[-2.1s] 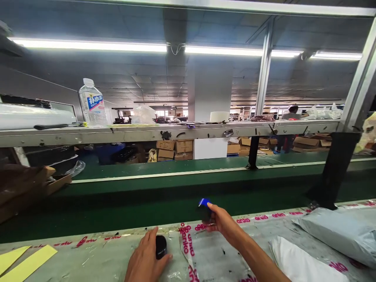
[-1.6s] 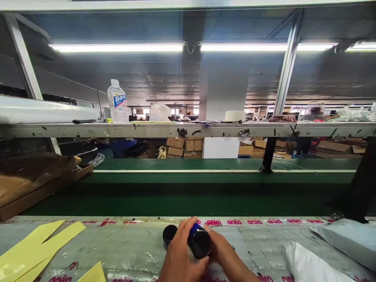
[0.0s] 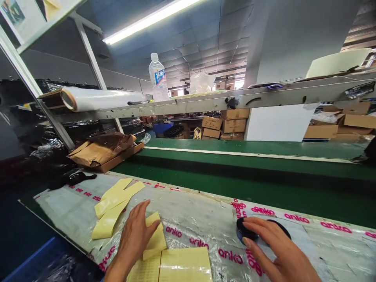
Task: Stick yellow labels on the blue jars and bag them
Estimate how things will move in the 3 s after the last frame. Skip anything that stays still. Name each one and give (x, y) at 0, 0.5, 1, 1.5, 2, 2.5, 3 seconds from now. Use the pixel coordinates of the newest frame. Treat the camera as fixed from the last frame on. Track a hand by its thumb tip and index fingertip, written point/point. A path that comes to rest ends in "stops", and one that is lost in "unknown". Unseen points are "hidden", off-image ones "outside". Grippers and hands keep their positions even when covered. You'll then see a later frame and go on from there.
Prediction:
yellow label sheet: (154, 236) (192, 250) (220, 253) (221, 249) (222, 260) outside outside
left hand: (157, 218)/(153, 202) (191, 232)/(188, 203) (226, 242)/(226, 240) (207, 237)/(212, 225) (213, 252)/(217, 240) (220, 279)/outside (213, 279)/outside
right hand: (247, 241)/(242, 225) (207, 234)/(204, 217) (231, 236)/(229, 229) (252, 259)/(244, 265) (243, 263)/(240, 268) outside/(225, 257) outside/(221, 273)

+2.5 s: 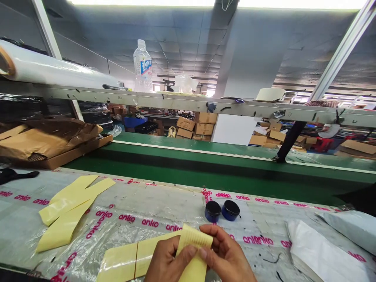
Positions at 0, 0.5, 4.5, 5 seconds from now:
yellow label sheet: (193, 254) (191, 268) (215, 236) (214, 237)
left hand: (199, 244)/(201, 258) (192, 247)/(192, 254) unknown
right hand: (202, 247)/(200, 232) (201, 254)/(196, 245) (223, 221)/(217, 226) (220, 223)/(223, 232)

